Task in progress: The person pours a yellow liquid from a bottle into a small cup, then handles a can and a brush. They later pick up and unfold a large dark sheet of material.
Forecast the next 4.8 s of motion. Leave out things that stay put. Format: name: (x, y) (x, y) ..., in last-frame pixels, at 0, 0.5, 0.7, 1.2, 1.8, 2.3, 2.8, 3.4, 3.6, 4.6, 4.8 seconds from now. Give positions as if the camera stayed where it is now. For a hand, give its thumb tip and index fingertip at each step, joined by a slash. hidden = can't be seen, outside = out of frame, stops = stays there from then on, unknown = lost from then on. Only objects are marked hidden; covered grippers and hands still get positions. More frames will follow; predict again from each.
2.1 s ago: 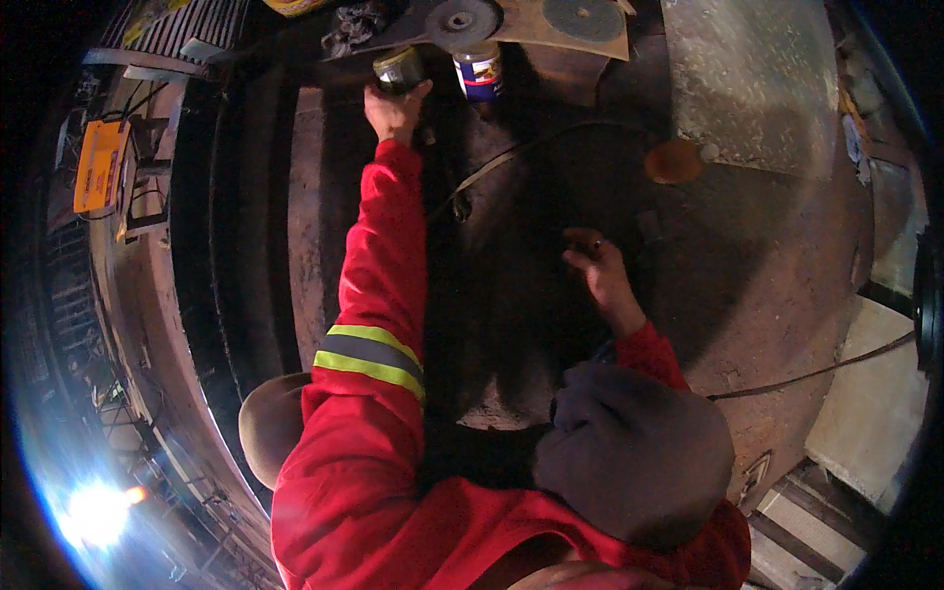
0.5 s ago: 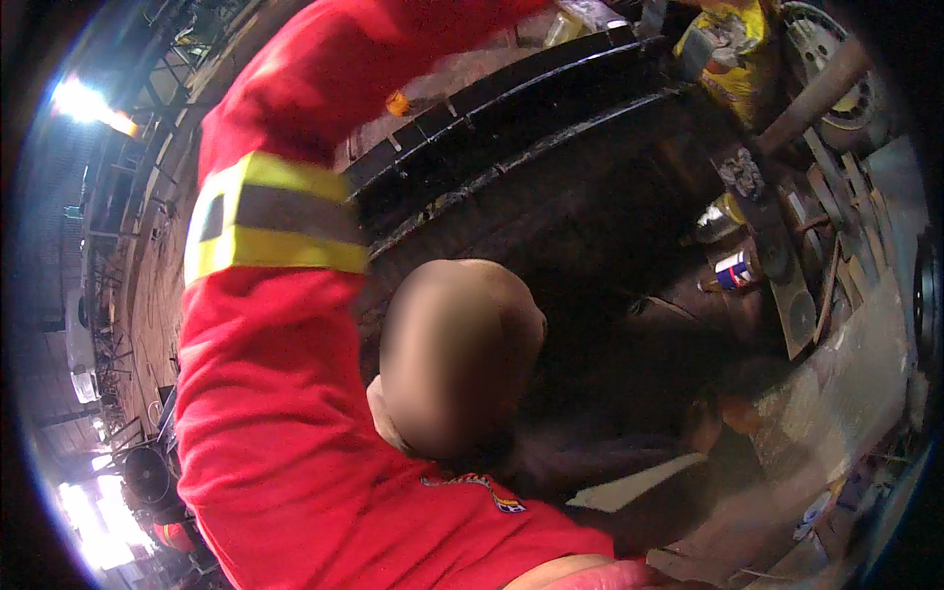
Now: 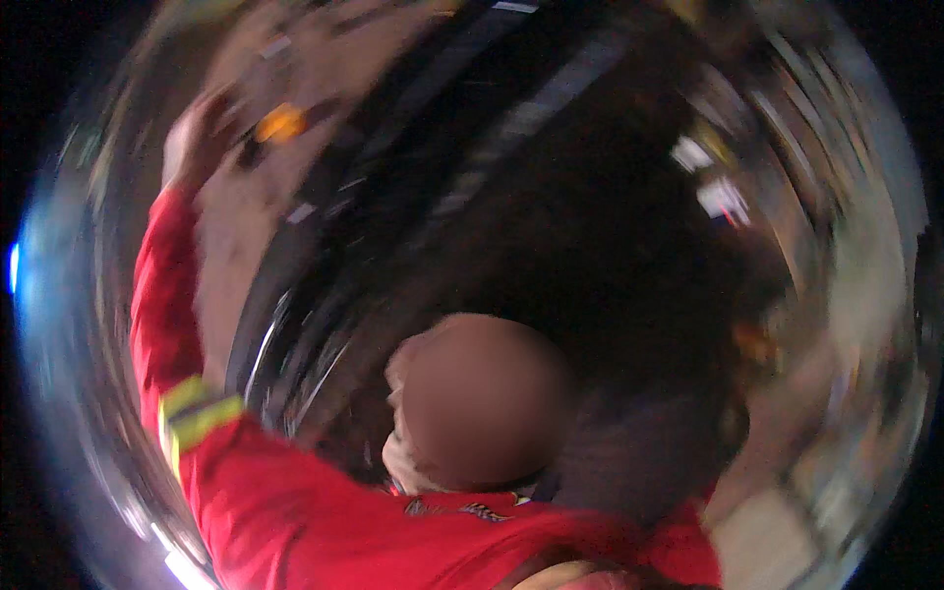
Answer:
plastic bottle of yellow-orange liquid: (754, 345) (754, 345) (754, 345) (774, 383) hidden hidden (57, 344) hidden hidden (347, 68) (349, 62)
small white bottle cap: (775, 372) (775, 372) (781, 383) (807, 434) hidden hidden hidden hidden hidden (348, 62) (401, 75)
left hand: (227, 116)/(223, 95) (761, 290)/(787, 290) (750, 363)/(785, 350) (758, 406)/(784, 376) unknown
right hand: (723, 290)/(723, 283) (772, 425)/(781, 426) (788, 395)/(792, 397) (802, 396)/(805, 398) unknown

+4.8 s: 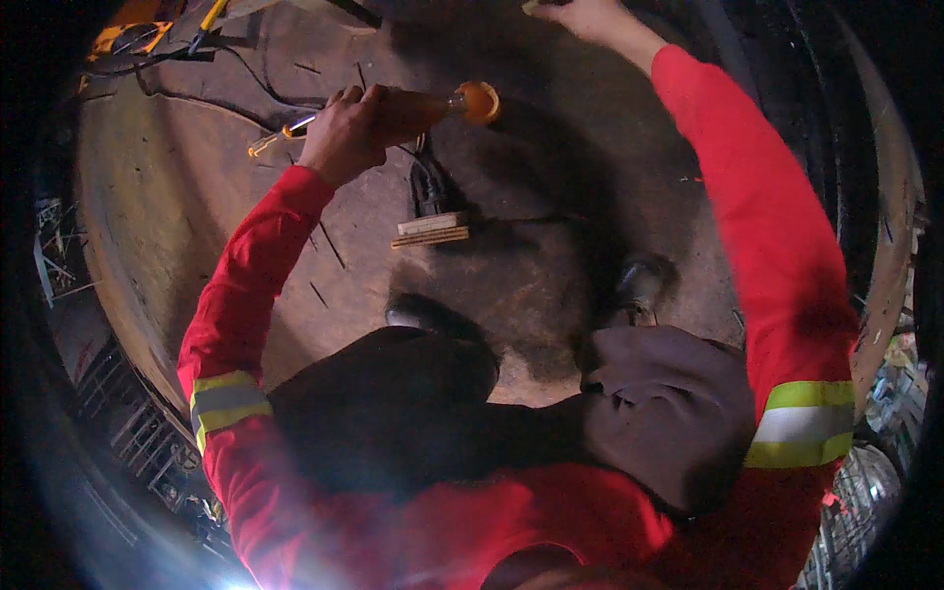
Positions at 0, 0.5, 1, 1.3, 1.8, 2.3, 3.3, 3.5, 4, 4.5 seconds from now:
plastic bottle of yellow-orange liquid: (400, 115) (400, 107) (399, 100) (398, 96) (399, 95) (402, 90) (406, 81) stops
small white bottle cap: (529, 7) (548, 69) (546, 98) (547, 103) stops
left hand: (373, 143)/(382, 93) (361, 134)/(377, 77) (354, 129)/(380, 66) (351, 124)/(378, 60) (348, 122)/(382, 53) (355, 97)/(383, 50) (357, 88)/(394, 34) (361, 89)/(394, 34) stops
right hand: (523, 7)/outside (543, 69)/(554, 56) (546, 97)/(551, 85) (547, 102)/(552, 90) (543, 103)/(548, 91) stops

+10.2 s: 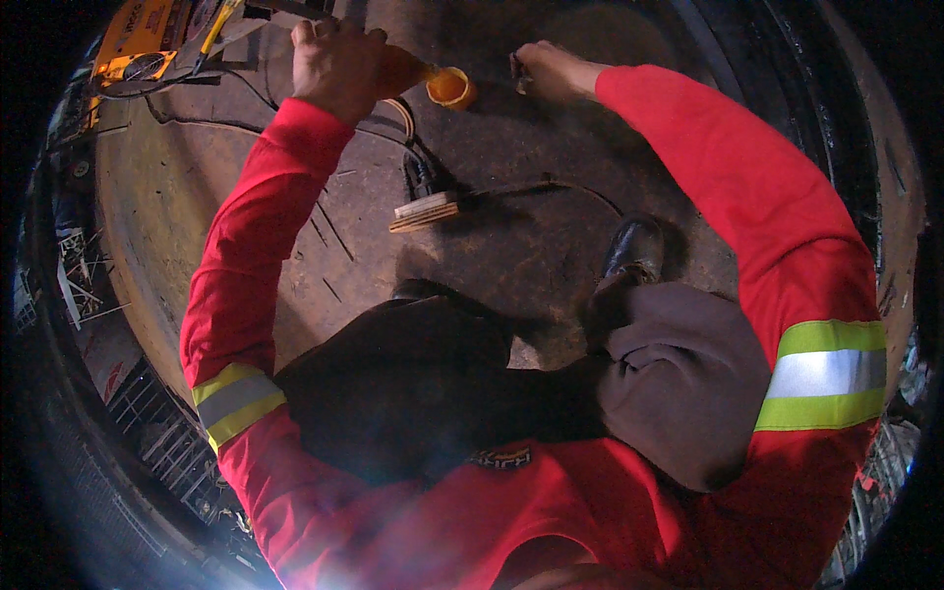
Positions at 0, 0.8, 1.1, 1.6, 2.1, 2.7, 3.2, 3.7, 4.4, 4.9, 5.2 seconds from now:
left hand: (359, 70)/(367, 44) (359, 73)/(369, 46) (358, 74)/(368, 47) (360, 74)/(367, 50) (352, 87)/(372, 41) (349, 90)/(374, 40) (356, 85)/(374, 41) (351, 91)/(376, 35) (374, 83)/(373, 38) (368, 78)/(375, 31) (363, 80)/(376, 30)

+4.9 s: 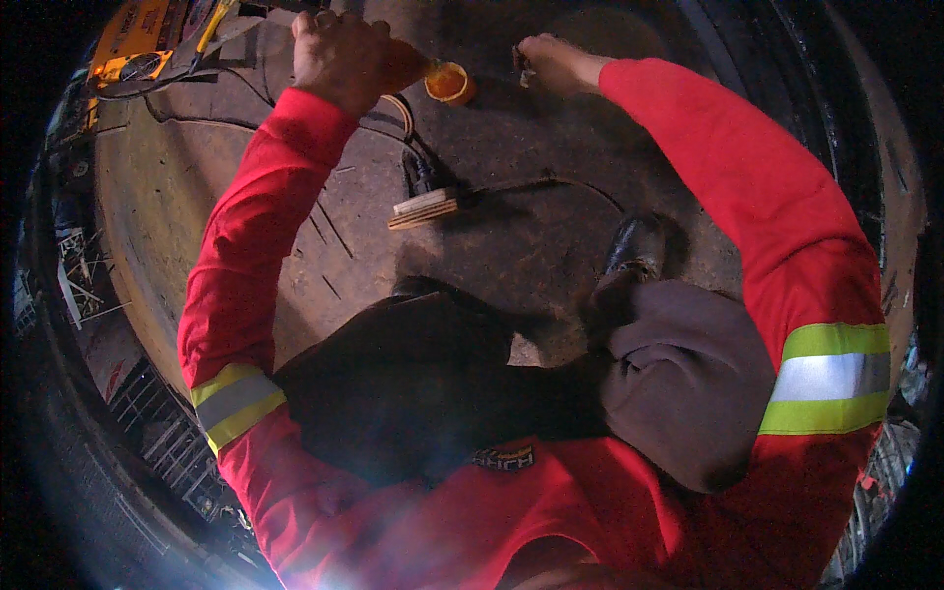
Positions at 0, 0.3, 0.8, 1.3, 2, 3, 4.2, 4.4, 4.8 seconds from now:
plastic bottle of yellow-orange liquid: (395, 63) (395, 64) (394, 65) (394, 65) (392, 62) (390, 74) (384, 106) (395, 116) (392, 118)
left hand: (365, 74)/(372, 26) (360, 76)/(373, 25) (348, 78)/(371, 24) (345, 80)/(372, 21) (348, 75)/(368, 26) (342, 95)/(364, 37) (372, 144)/(357, 94) (391, 154)/(368, 107) (400, 152)/(370, 112)

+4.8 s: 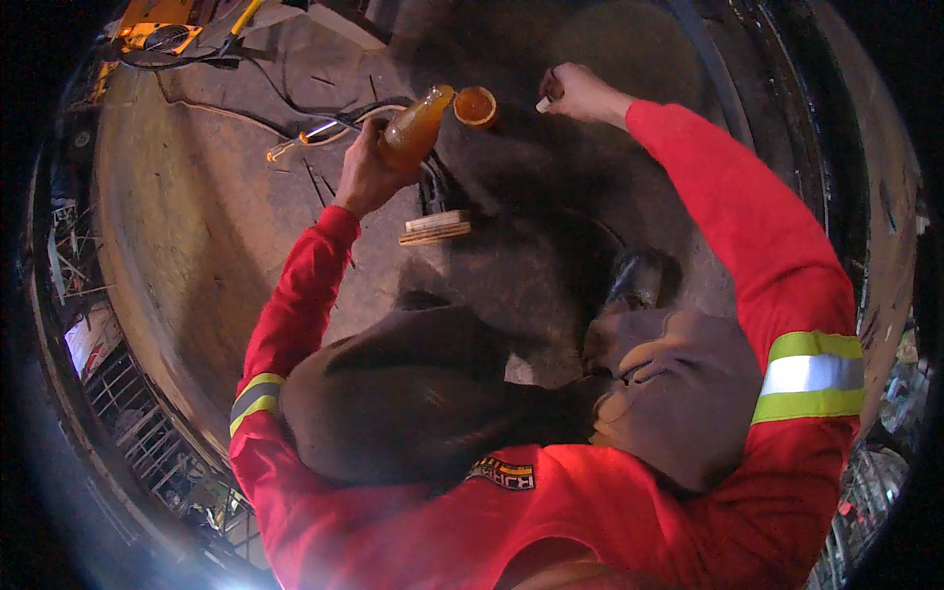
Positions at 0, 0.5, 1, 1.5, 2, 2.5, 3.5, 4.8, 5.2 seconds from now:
plastic bottle of yellow-orange liquid: (413, 133) (410, 123) (426, 144) (411, 136) (331, 61) (375, 79) (390, 91) (382, 105) (380, 106)
small white bottle cap: (543, 105) (545, 108) (551, 112) (554, 111) (537, 87) (398, 20) (393, 18) (377, 39) (376, 43)
left hand: (418, 167)/(392, 124) (425, 158)/(394, 116) (428, 169)/(404, 138) (417, 166)/(385, 135) (383, 101)/(329, 60) (421, 116)/(375, 78) (417, 129)/(372, 85) (410, 137)/(358, 100) (406, 142)/(355, 108)
right hand: (540, 108)/(547, 95) (544, 109)/(551, 97) (550, 116)/(560, 105) (552, 114)/(562, 101) (533, 87)/(548, 75) (414, 18)/(414, 14) (405, 15)/outside (400, 46)/(381, 23) (415, 56)/(381, 33)

